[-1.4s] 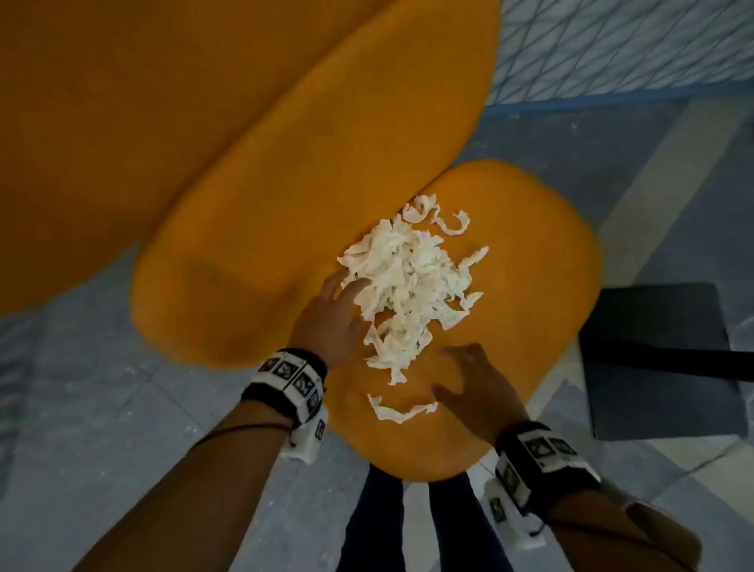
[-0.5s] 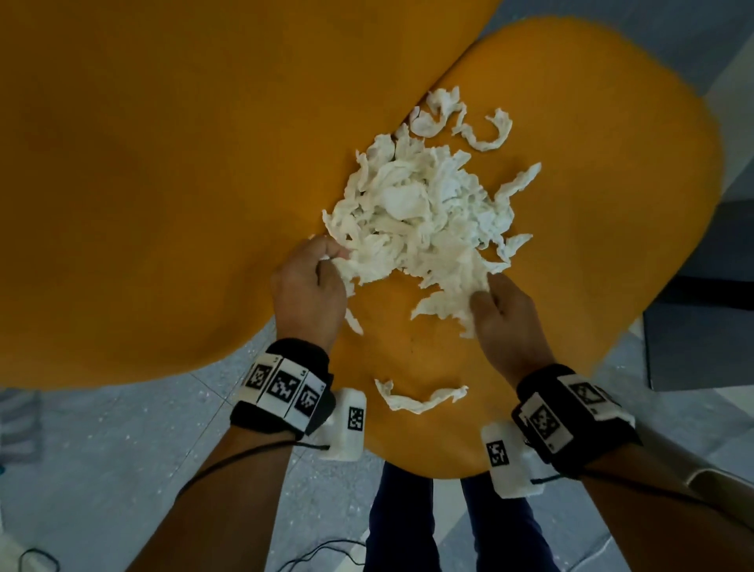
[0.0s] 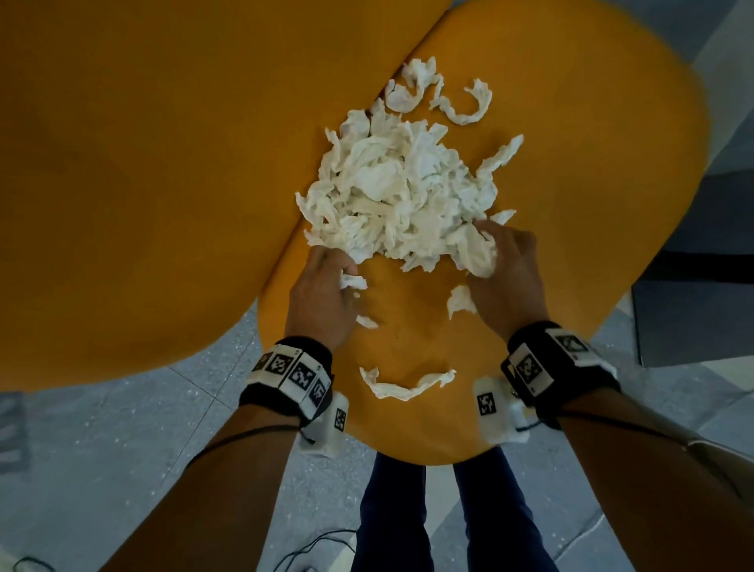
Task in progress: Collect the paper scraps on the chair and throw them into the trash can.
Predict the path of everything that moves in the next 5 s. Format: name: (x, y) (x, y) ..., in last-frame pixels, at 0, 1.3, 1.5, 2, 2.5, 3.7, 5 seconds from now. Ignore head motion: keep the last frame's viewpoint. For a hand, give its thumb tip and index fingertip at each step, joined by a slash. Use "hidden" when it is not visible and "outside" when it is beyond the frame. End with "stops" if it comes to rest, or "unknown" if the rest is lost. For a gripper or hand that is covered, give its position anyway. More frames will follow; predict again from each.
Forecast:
bunch of white paper scraps: (454, 262) (487, 283) (489, 292) (508, 328) (487, 330) (605, 479) (700, 489)
left hand: (343, 293)/(355, 275) (429, 283)/(428, 269) (452, 299)/(455, 266) (472, 296)/(464, 278) (393, 326)/(418, 307) (681, 521)/(683, 524) (733, 524)/(748, 521)
right hand: (476, 276)/(476, 226) (512, 279)/(526, 271) (527, 287)/(524, 274) (544, 288)/(529, 309) (513, 329)/(536, 298) (700, 504)/(657, 488) outside

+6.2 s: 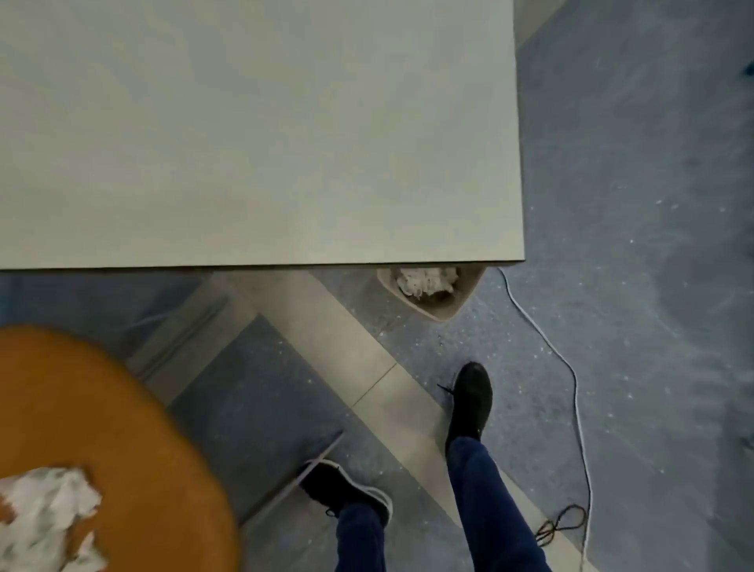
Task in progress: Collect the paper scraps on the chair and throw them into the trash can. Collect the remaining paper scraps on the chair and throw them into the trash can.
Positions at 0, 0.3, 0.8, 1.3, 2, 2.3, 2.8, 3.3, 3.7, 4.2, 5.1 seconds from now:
bunch of white paper scraps: (59, 507) (59, 507) (59, 507) (59, 507) (62, 521) (48, 557) outside outside outside outside outside

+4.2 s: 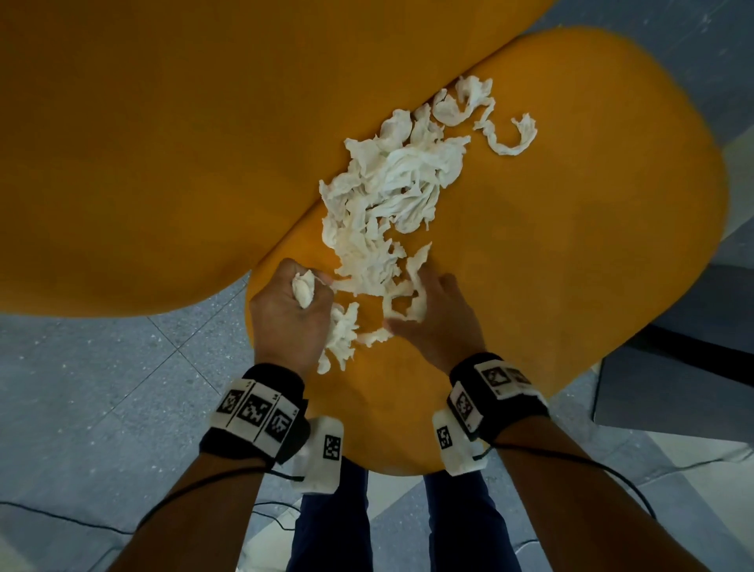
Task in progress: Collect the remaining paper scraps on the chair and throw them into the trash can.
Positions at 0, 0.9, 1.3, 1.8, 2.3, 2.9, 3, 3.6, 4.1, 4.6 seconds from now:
bunch of white paper scraps: (359, 313) (388, 303) (368, 306) (384, 321) (408, 321) (485, 367) (505, 396) outside (620, 546) (579, 497)
left hand: (323, 280)/(321, 279) (362, 262)/(353, 273) (331, 303)/(338, 296) (372, 312)/(364, 314) (341, 314)/(367, 306) (576, 406)/(509, 410) (621, 463)/(550, 469) outside outside outside
right hand: (387, 320)/(410, 278) (416, 319)/(437, 293) (419, 319)/(417, 308) (478, 287)/(491, 334) (516, 299)/(530, 313) (669, 388)/(613, 378) (712, 451)/(631, 456) outside outside outside

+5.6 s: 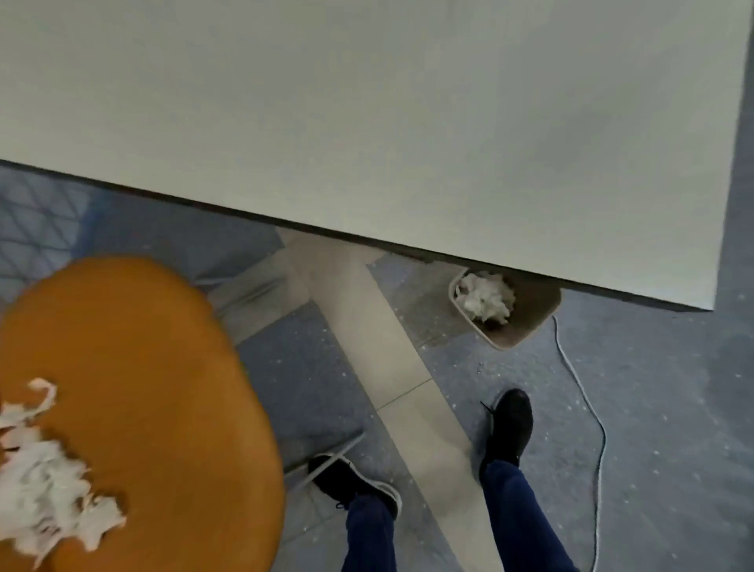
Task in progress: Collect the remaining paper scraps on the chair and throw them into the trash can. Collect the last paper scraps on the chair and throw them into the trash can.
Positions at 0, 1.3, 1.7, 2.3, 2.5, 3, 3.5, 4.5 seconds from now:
bunch of white paper scraps: (42, 495) (42, 495) (42, 495) (44, 509) (65, 487) (63, 455) (71, 457) (56, 443)

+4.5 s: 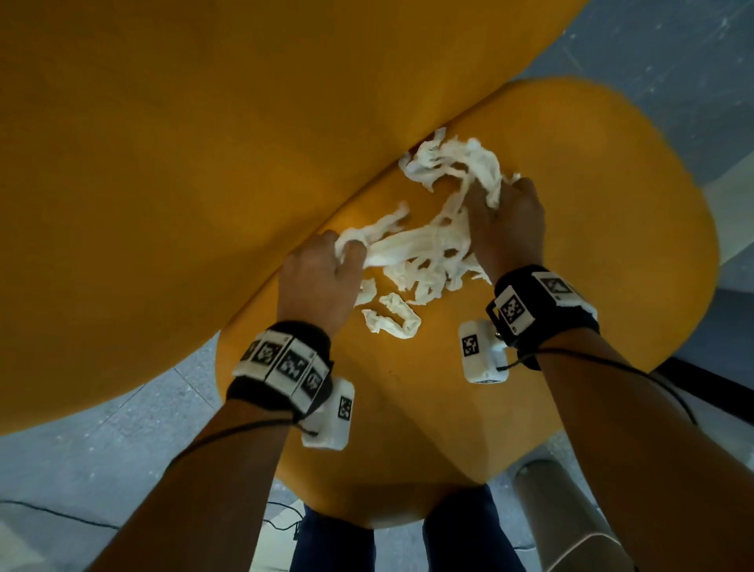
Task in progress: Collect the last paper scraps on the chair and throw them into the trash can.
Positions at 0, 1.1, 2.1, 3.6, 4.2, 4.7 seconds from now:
bunch of white paper scraps: (430, 242) (465, 282) (462, 361) (533, 548) outside outside
left hand: (356, 242)/(345, 268) (368, 315)/(360, 313) (400, 342)/(407, 324) outside outside outside
right hand: (476, 186)/(476, 188) (520, 254)/(521, 247) (530, 364)/(537, 389) outside outside outside

